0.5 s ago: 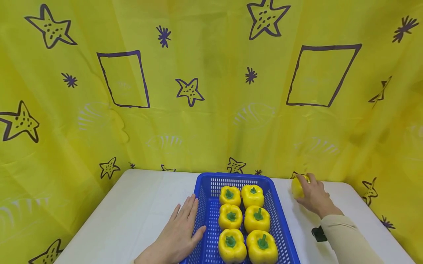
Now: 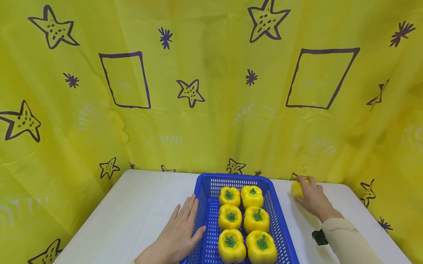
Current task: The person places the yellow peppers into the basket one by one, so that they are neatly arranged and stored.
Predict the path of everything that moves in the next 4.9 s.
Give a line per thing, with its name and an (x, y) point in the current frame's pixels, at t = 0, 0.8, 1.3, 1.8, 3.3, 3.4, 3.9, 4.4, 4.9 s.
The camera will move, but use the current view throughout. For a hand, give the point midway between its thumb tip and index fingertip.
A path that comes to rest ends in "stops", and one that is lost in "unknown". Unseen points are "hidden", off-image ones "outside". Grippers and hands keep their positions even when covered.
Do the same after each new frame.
yellow bell pepper: (301, 189) (300, 192) (299, 187) (297, 190) (277, 210) (275, 214) (263, 235) (252, 254) (246, 261)
right hand: (300, 190) (301, 192) (299, 187) (298, 190) (275, 220) (272, 224) (257, 248) outside outside

